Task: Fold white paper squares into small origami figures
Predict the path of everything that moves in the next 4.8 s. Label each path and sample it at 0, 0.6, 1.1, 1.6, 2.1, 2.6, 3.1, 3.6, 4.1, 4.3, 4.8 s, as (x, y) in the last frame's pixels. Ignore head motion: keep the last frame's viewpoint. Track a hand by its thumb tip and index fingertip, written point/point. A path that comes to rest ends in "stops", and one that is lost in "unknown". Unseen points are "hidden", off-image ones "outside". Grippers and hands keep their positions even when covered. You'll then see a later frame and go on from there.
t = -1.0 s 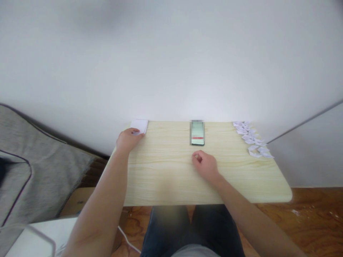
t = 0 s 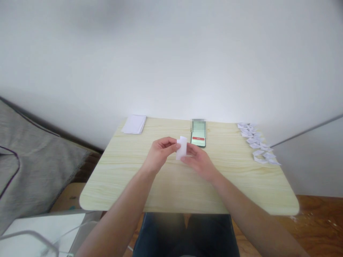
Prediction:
small white paper square: (182, 148) (187, 151) (191, 151) (192, 152) (192, 153) (190, 153) (191, 152) (191, 152) (191, 152) (191, 152) (190, 155)
left hand: (182, 146)/(179, 145) (185, 148)/(184, 151) (183, 146)/(182, 145) (186, 149)/(186, 152) (187, 150)/(186, 155) (185, 148)/(182, 156) stops
right hand: (181, 159)/(182, 144) (189, 152)/(186, 149) (190, 149)/(190, 149) (190, 150)/(190, 151) (189, 150)/(188, 150) (191, 149)/(189, 156) (190, 149)/(189, 159) (190, 149)/(190, 160) (191, 148)/(191, 161) (190, 148)/(191, 161) (193, 148)/(196, 155)

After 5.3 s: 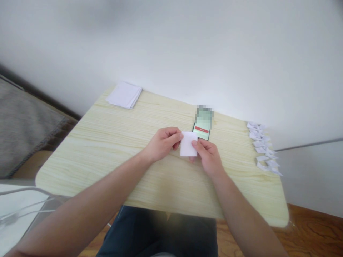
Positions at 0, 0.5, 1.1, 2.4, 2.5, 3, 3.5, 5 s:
left hand: (184, 136)/(178, 146) (186, 145)/(190, 141) (188, 143)/(187, 142) (186, 139)/(184, 139) (186, 140)/(184, 139) (185, 138)/(182, 139) (185, 135)/(181, 135) (185, 147)/(193, 146)
right hand: (193, 141)/(192, 154) (196, 139)/(194, 150) (199, 143)/(202, 137) (196, 141)/(195, 141) (196, 141)/(195, 142) (194, 142)/(193, 145) (191, 145)/(192, 151) (197, 140)/(195, 141)

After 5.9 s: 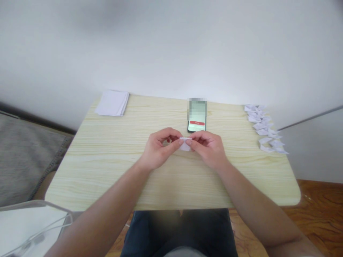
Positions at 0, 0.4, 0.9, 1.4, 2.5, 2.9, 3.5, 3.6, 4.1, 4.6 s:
left hand: (183, 142)/(183, 141) (182, 142)/(180, 141) (182, 142)/(178, 142) (182, 141)/(178, 143) (186, 143)/(182, 151) (186, 142)/(178, 152) (186, 145)/(178, 153) (186, 145)/(178, 153) (184, 141)/(176, 151) (181, 138)/(179, 141)
right hand: (187, 143)/(188, 141) (187, 143)/(187, 140) (187, 141)/(185, 139) (188, 141)/(184, 138) (190, 140)/(190, 143) (191, 138)/(191, 141) (193, 135)/(193, 138) (193, 136)/(192, 138) (188, 140)/(188, 140) (189, 141)/(190, 143)

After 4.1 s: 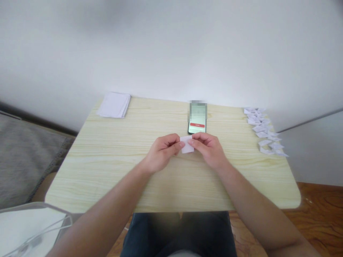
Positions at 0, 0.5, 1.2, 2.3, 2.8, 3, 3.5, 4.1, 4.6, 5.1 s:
small white paper square: (186, 144) (184, 140) (187, 143) (183, 149) (185, 154) (187, 153) stops
left hand: (184, 143)/(176, 152) (181, 140)/(179, 143) (182, 143)/(182, 136) (178, 148)/(183, 148) (184, 156)/(181, 153) (184, 157)/(181, 153) (181, 155)/(181, 153) (180, 156)/(183, 159) stops
right hand: (189, 142)/(188, 142) (189, 142)/(190, 145) (188, 144)/(188, 136) (190, 153)/(186, 156) (195, 162)/(190, 163) (194, 159)/(192, 158) (195, 157)/(193, 156) (192, 153)/(191, 154) stops

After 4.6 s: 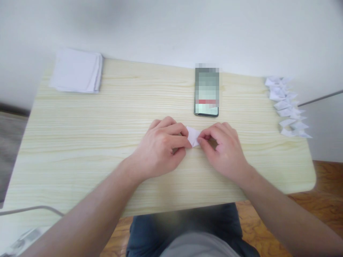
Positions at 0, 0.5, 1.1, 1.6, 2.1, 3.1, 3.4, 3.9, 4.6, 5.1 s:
left hand: (183, 145)/(190, 150) (185, 145)/(193, 149) (185, 145)/(194, 148) (186, 144)/(191, 142) (187, 145)/(189, 144) (188, 146)/(188, 145) (190, 141)/(185, 139) (186, 137)/(184, 137) (183, 137)/(186, 137) (184, 137)/(188, 138)
right hand: (201, 139)/(201, 141) (201, 139)/(201, 140) (199, 137)/(205, 140) (199, 144)/(204, 139) (200, 145)/(204, 139) (198, 142)/(196, 143) (197, 143)/(195, 144) (196, 142)/(195, 143) (196, 142)/(195, 142) (197, 143)/(192, 141)

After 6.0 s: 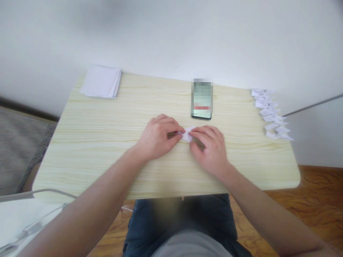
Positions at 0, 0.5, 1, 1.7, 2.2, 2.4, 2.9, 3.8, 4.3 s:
left hand: (182, 134)/(186, 133) (183, 140)/(184, 141) (186, 138)/(184, 138) stops
right hand: (194, 142)/(189, 135) (195, 141)/(190, 140) stops

